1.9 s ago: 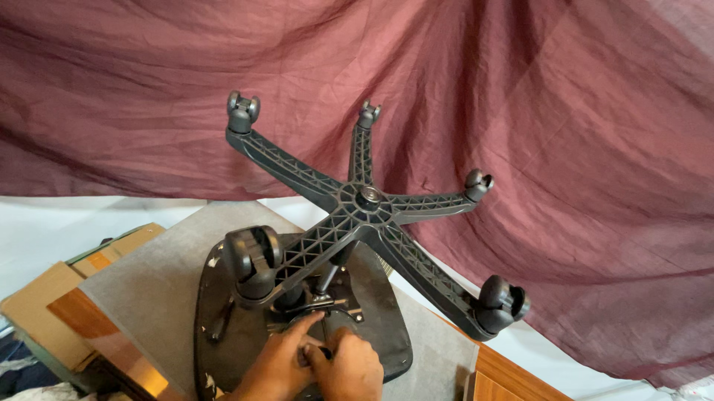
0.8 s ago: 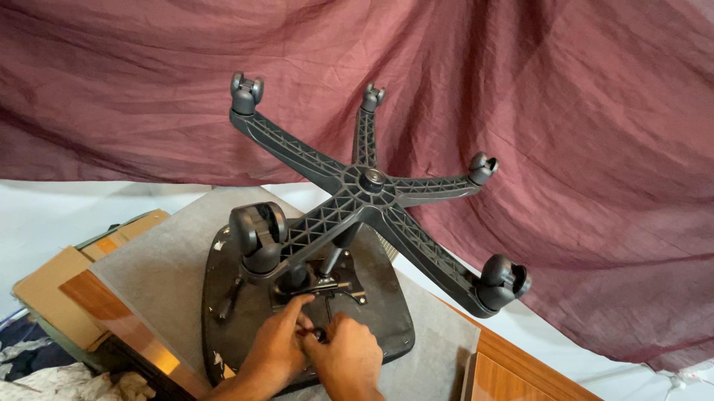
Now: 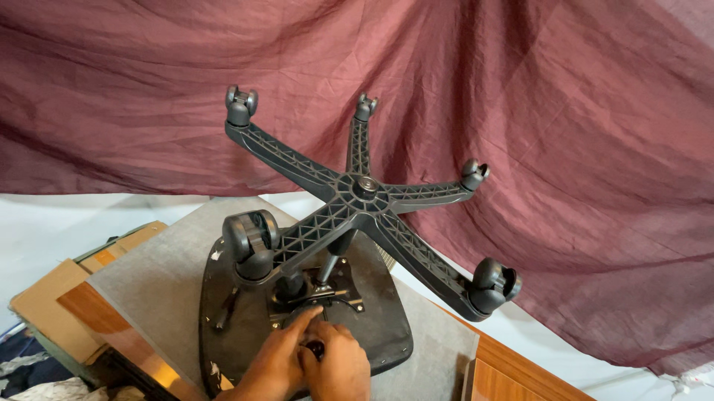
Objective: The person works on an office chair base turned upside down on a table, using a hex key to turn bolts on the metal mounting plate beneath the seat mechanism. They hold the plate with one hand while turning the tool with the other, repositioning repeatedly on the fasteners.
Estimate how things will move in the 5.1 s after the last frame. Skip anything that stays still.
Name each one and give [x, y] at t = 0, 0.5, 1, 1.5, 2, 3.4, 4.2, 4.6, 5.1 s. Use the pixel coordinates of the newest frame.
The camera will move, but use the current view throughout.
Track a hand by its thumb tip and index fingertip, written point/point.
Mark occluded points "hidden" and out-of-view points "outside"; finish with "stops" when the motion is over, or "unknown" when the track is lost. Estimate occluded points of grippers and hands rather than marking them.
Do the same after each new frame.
left hand: [311, 358]/[323, 309] [313, 353]/[315, 302] [315, 356]/[320, 317] [316, 347]/[318, 320] [315, 347]/[329, 323] [316, 349]/[322, 310] [307, 349]/[315, 309] [313, 340]/[322, 317] [314, 342]/[323, 318]
right hand: [302, 352]/[310, 331] [305, 350]/[313, 336] [306, 351]/[319, 341] [309, 344]/[323, 334] [310, 348]/[326, 331] [302, 350]/[315, 334] [304, 352]/[316, 324] [307, 350]/[327, 337] [308, 348]/[323, 334]

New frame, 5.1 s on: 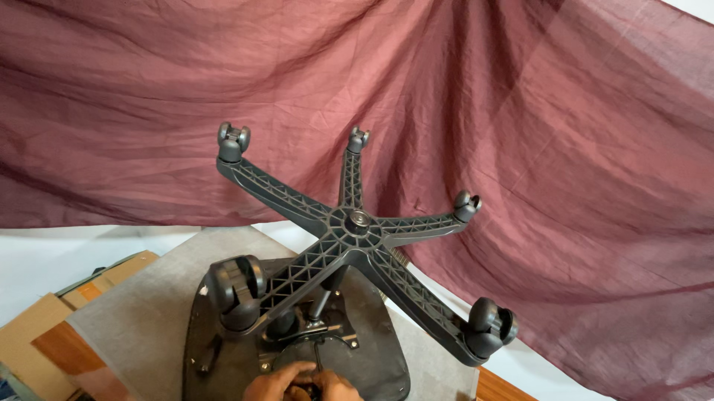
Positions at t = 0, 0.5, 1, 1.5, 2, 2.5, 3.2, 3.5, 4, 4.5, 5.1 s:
black-handled driver tool: [311, 391] [305, 389] [308, 389] [302, 388] [306, 391] [303, 386] [301, 389] [298, 380] [307, 379] [298, 382] outside
left hand: [305, 383]/[315, 356] [300, 395]/[310, 353] [299, 392]/[310, 344] [291, 399]/[302, 339] outside/[314, 345] [299, 399]/[310, 358] [295, 395]/[310, 364] [294, 395]/[307, 334] [304, 397]/[312, 328] outside/[282, 388] outside
right hand: [299, 389]/[315, 373] [301, 395]/[323, 371] [298, 391]/[312, 373] [293, 395]/[300, 371] [301, 395]/[303, 375] [298, 390]/[303, 375] outside/[307, 387] [298, 388]/[297, 373] [297, 384]/[310, 374] [291, 383]/[303, 373] outside/[298, 384]

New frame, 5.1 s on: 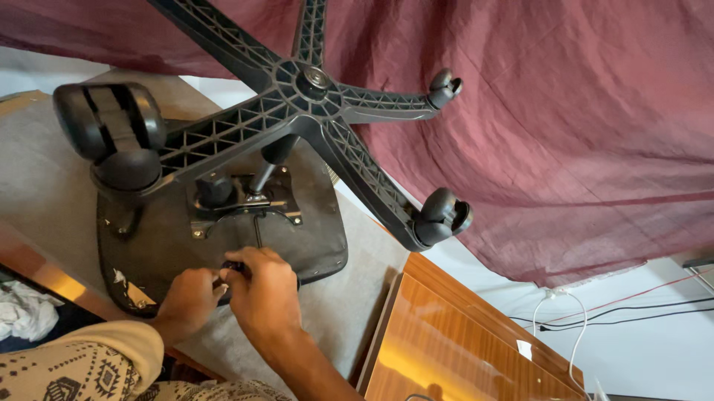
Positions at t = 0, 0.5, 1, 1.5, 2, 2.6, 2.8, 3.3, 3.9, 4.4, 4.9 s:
black-handled driver tool: [231, 271] [232, 266] [247, 258] [238, 253] [235, 253] [240, 254] [237, 259] [234, 255] [237, 259] [241, 257] [250, 251]
left hand: [224, 289]/[223, 281] [224, 286]/[220, 283] [219, 285]/[223, 278] [216, 286]/[228, 250] [229, 273]/[240, 212] [231, 272]/[253, 215] [231, 279]/[249, 206] [226, 268]/[248, 204] [230, 268]/[250, 213] [228, 264]/[239, 198] [242, 255]/[252, 214]
right hand: [226, 273]/[230, 256] [229, 264]/[230, 247] [235, 258]/[250, 250] [219, 251]/[256, 257] [226, 249]/[234, 241] [236, 252]/[246, 249] [230, 262]/[239, 255] [231, 256]/[238, 247] [229, 257]/[240, 249] [227, 256]/[235, 251] [234, 246]/[257, 247]

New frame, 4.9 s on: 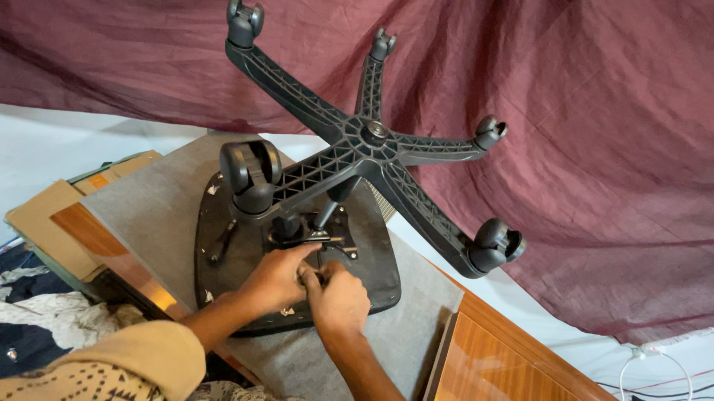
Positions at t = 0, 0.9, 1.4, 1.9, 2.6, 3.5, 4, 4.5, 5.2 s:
black-handled driver tool: [316, 277] [313, 277] [311, 280] [313, 281] [307, 281] [311, 280] [314, 284] [311, 295] [311, 289]
left hand: [308, 282]/[318, 246] [310, 294]/[319, 235] [312, 302]/[319, 227] [311, 294]/[326, 255] [300, 292]/[308, 229] [312, 287]/[322, 243] [308, 290]/[318, 238] [300, 304]/[315, 253] [310, 291]/[317, 249]
right hand: [304, 272]/[322, 274] [302, 277]/[314, 277] [305, 278]/[314, 274] [301, 282]/[322, 292] [296, 285]/[312, 280] [305, 278]/[322, 283] [306, 284]/[319, 282] [299, 293]/[314, 290] [303, 284]/[306, 282]

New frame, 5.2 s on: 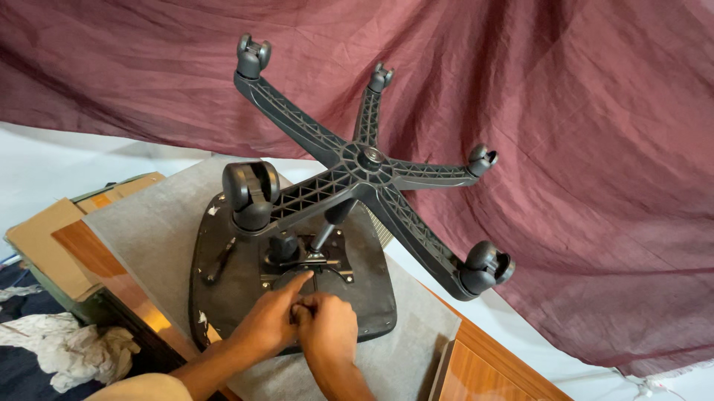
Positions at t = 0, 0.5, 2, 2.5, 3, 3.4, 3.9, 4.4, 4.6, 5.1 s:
black-handled driver tool: [306, 311] [300, 303] [295, 332] [289, 331] [288, 332] [274, 334] [256, 337] [237, 341] [237, 341] [218, 334]
left hand: [305, 313]/[313, 270] [296, 316]/[301, 277] [280, 356]/[267, 330] [285, 344]/[282, 330] [282, 339]/[277, 341] [292, 342]/[288, 336] [253, 354]/[253, 343] [218, 354]/[217, 352] [221, 348]/[220, 347] [211, 359]/[208, 346]
right hand: [297, 306]/[301, 303] [293, 306]/[305, 297] [301, 320]/[307, 317] [300, 323]/[306, 323] [299, 333]/[303, 335] [283, 326]/[294, 330] [287, 328]/[308, 323] [242, 344]/[240, 331] [243, 347]/[243, 335] [220, 318]/[237, 318]

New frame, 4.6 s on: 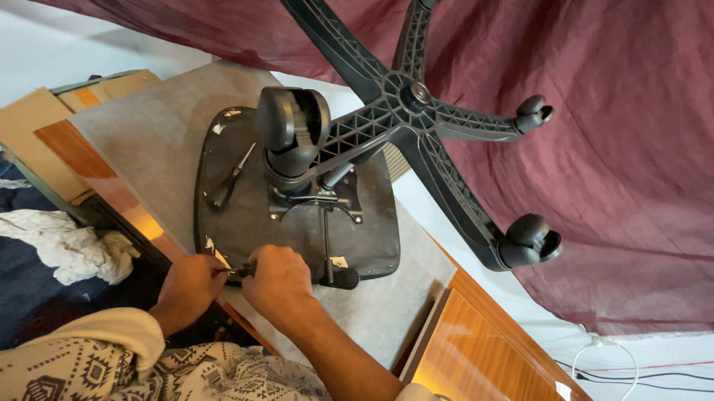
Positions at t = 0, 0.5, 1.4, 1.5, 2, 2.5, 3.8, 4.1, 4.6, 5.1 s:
black-handled driver tool: [244, 271] [225, 261] hidden hidden hidden [227, 232] [244, 231] stops
left hand: [227, 274]/[226, 272] [216, 283]/[213, 269] [233, 263]/[245, 244] [233, 263]/[247, 244] [240, 267]/[258, 195] [234, 250]/[241, 226] [233, 258]/[240, 245] [234, 257]/[237, 240] [236, 258]/[244, 243] [237, 257]/[244, 243]
right hand: [253, 279]/[252, 267] [230, 249]/[246, 250] [225, 259]/[251, 228] [229, 253]/[263, 235] [230, 255]/[242, 219] [227, 238]/[252, 227] [225, 234]/[262, 243] stops

